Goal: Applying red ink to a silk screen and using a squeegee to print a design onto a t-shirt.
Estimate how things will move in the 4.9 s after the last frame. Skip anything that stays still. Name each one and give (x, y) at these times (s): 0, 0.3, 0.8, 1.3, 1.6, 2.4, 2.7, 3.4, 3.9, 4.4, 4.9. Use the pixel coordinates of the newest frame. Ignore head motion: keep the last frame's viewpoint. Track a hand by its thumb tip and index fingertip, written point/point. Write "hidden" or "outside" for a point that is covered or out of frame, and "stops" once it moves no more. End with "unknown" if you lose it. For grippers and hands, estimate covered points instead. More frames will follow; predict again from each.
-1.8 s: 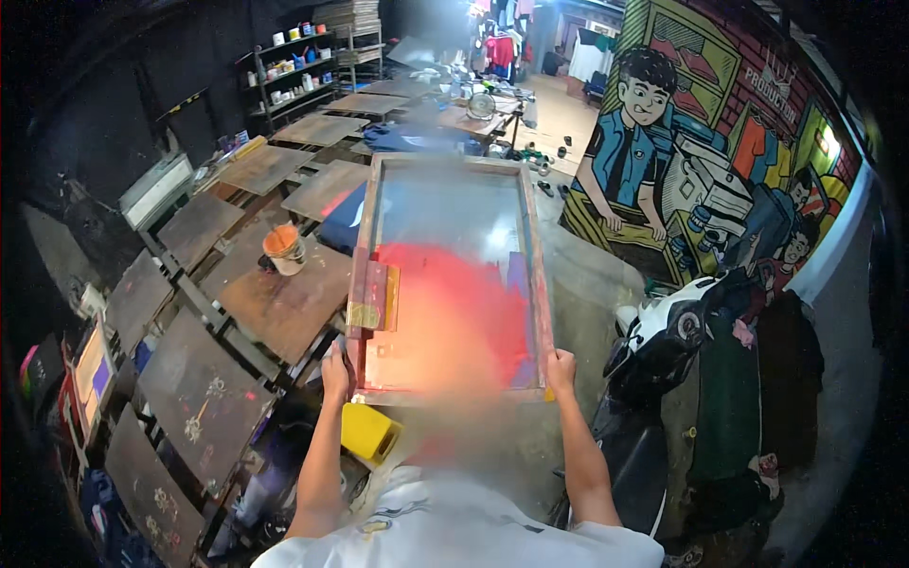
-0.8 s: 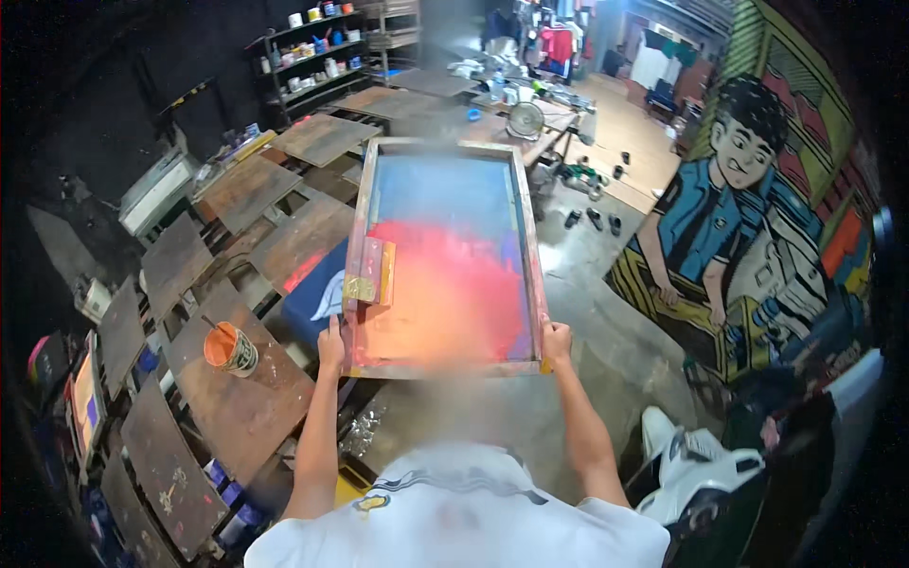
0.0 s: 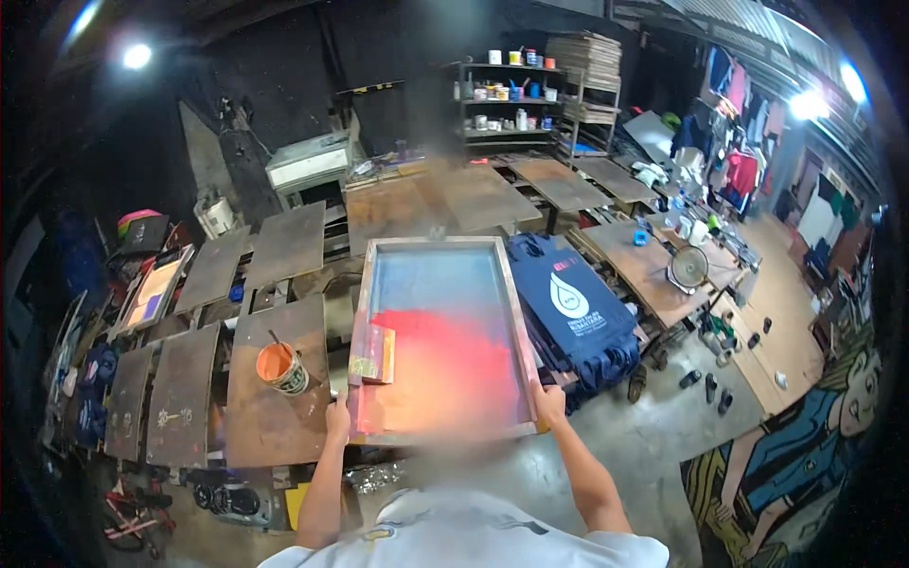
wooden silk screen frame: (442, 335) (427, 325) (423, 329) (421, 329) (421, 329) (425, 336) (420, 336) (422, 339) (425, 339) (421, 334) (416, 327)
left hand: (339, 388)/(348, 406) (337, 378)/(346, 396) (344, 388)/(353, 400) (341, 393)/(350, 405) (339, 393)/(349, 404) (349, 395)/(360, 410) (351, 394)/(361, 407) (355, 397)/(358, 405) (358, 393)/(359, 407) (337, 401)/(343, 414) (273, 396)/(276, 403)
right hand: (534, 381)/(538, 394) (516, 349)/(524, 366) (515, 335)/(526, 348) (514, 337)/(526, 348) (512, 336)/(524, 351) (516, 340)/(525, 355) (511, 333)/(518, 346) (513, 336)/(517, 349) (517, 333)/(516, 347) (473, 343)/(484, 328) (250, 323)/(252, 310)

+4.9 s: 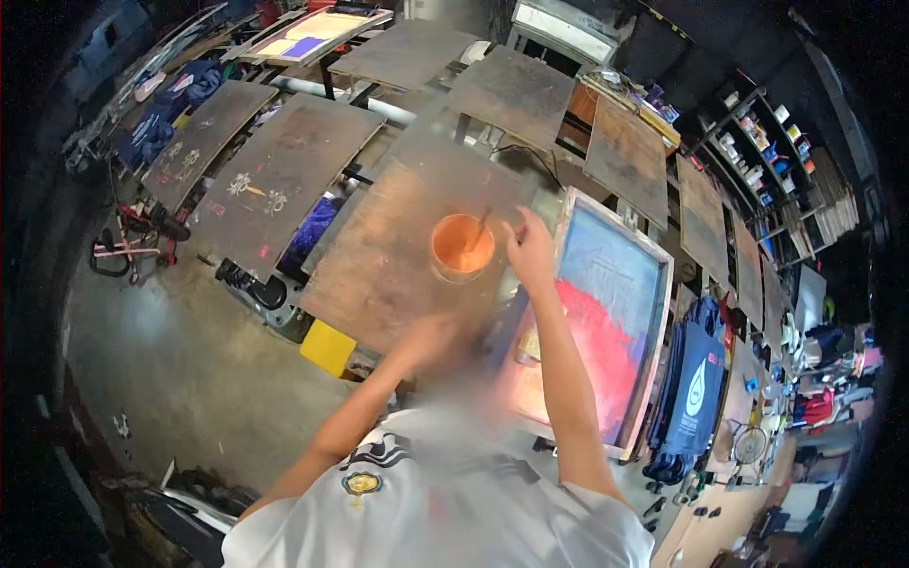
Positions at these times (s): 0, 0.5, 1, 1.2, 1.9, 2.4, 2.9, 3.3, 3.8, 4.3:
thin ink spatula: (480, 227) (481, 234) (501, 252) (500, 259) (580, 310) (591, 401) (604, 409) (594, 404) (577, 404) (585, 407)
left hand: (458, 328)/(447, 329) (432, 333)/(416, 339) (429, 340)/(417, 342) (428, 335)/(418, 338) (486, 360)/(482, 362) (540, 372)/(533, 364) (540, 375)/(529, 366) (536, 372)/(523, 365) stops
right hand: (508, 231)/(520, 214) (469, 213)/(476, 210) (531, 249)/(524, 254) (530, 270)/(525, 273) (599, 340)/(593, 329) (639, 411)/(627, 422) (647, 416)/(636, 428) (631, 411)/(624, 424) (614, 409)/(609, 423) (620, 412)/(615, 426)

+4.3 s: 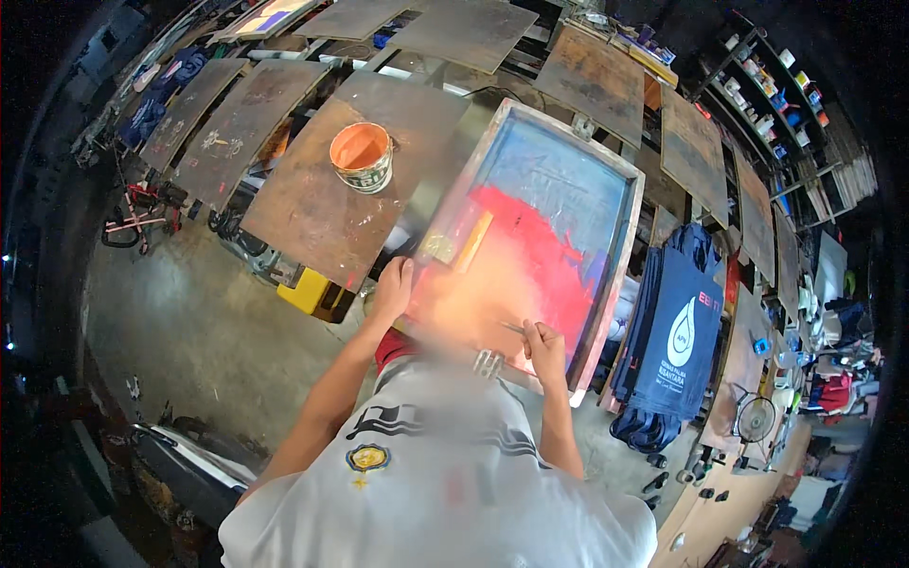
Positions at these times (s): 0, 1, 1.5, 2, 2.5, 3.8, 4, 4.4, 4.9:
thin ink spatula: (511, 327) (543, 331) (527, 338) (546, 331) (533, 320) (526, 305) (527, 307) (532, 312) (542, 316)
right hand: (527, 322)/(524, 343) (560, 328)/(553, 347) (543, 335)/(540, 353) (565, 331)/(558, 348) (548, 321)/(546, 336) (533, 301)/(536, 313) (537, 304)/(539, 318) (546, 313)/(546, 326) (556, 319)/(555, 331)

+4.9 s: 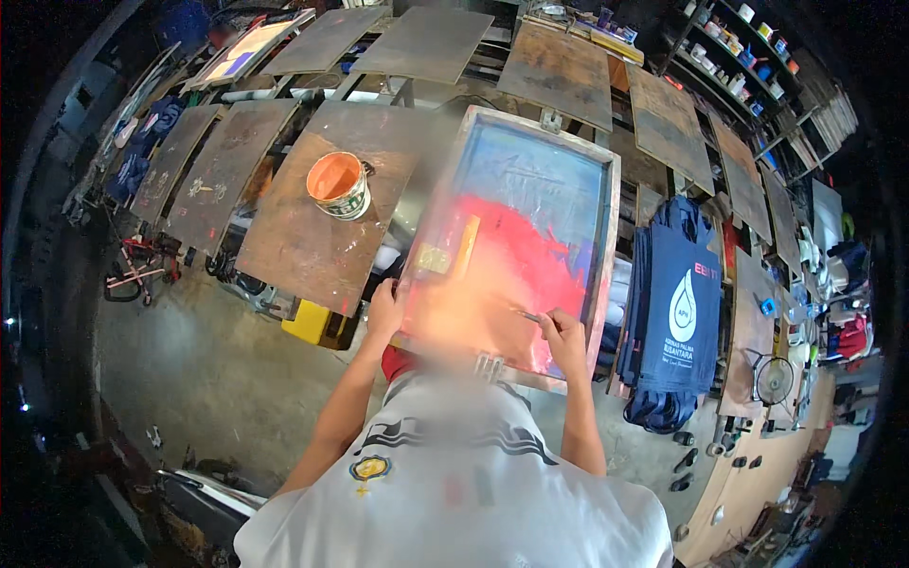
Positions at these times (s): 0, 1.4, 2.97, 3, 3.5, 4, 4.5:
thin ink spatula: (527, 315) (512, 314) (491, 320) (491, 320) (504, 329) (488, 338) (472, 331)
right hand: (541, 316)/(543, 328) (527, 314)/(530, 323) (499, 318)/(504, 327) (501, 320)/(505, 329) (522, 333)/(525, 343) (505, 339)/(509, 348) (491, 338)/(496, 344)

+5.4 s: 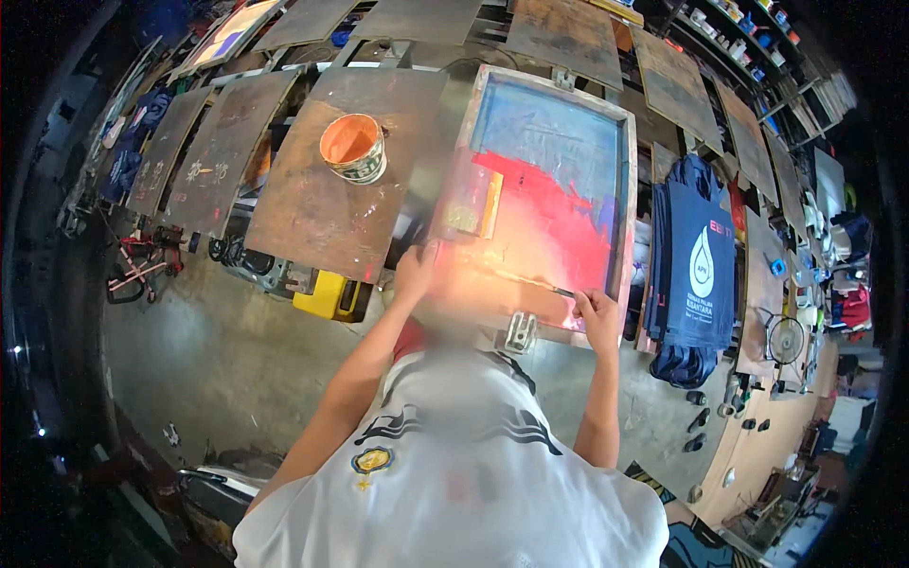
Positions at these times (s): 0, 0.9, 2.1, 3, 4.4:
thin ink spatula: (551, 288) (528, 285) (526, 284) (522, 286) (548, 295)
right hand: (577, 296)/(574, 301) (553, 285)/(551, 290) (551, 286)/(549, 291) (546, 291)/(545, 294) (574, 298)/(570, 299)

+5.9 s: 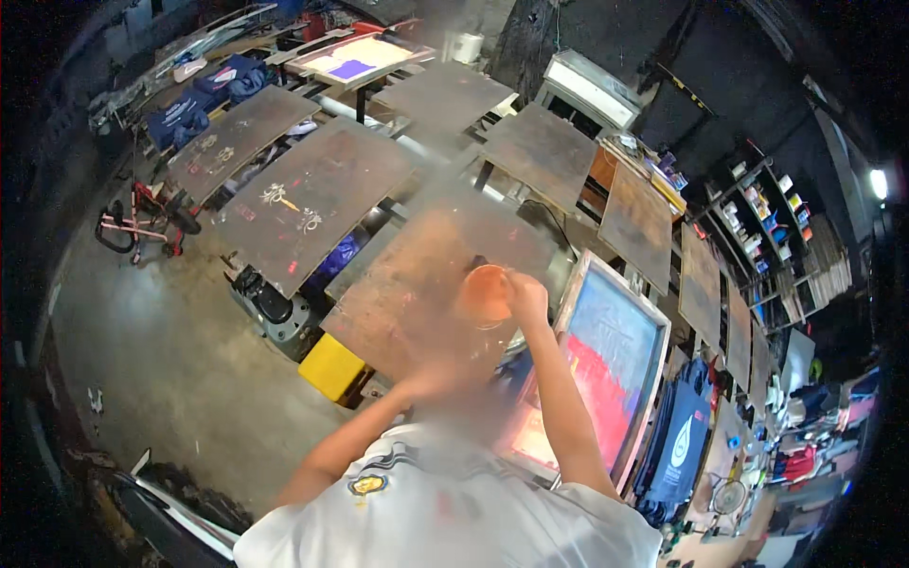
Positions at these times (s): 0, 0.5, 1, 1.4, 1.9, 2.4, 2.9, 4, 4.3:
wooden squeegee: hidden hidden (562, 367) (572, 372) (598, 379) (593, 397) (584, 397) (569, 404) (568, 402)
left hand: (463, 374)/(462, 375) (471, 376)/(470, 377) (523, 402)/(518, 401) (551, 426)/(545, 419) (543, 449)/(538, 438) (611, 418)/(628, 398) (589, 409)/(602, 390) (572, 414)/(581, 392) (570, 411)/(582, 388)
right hand: (503, 278)/(507, 275) (514, 265)/(521, 260) (541, 371)/(567, 350) (565, 389)/(582, 376) (621, 408)/(622, 402) (614, 421)/(615, 412) (609, 416)/(617, 408) (603, 427)/(608, 411) (603, 424)/(608, 410)

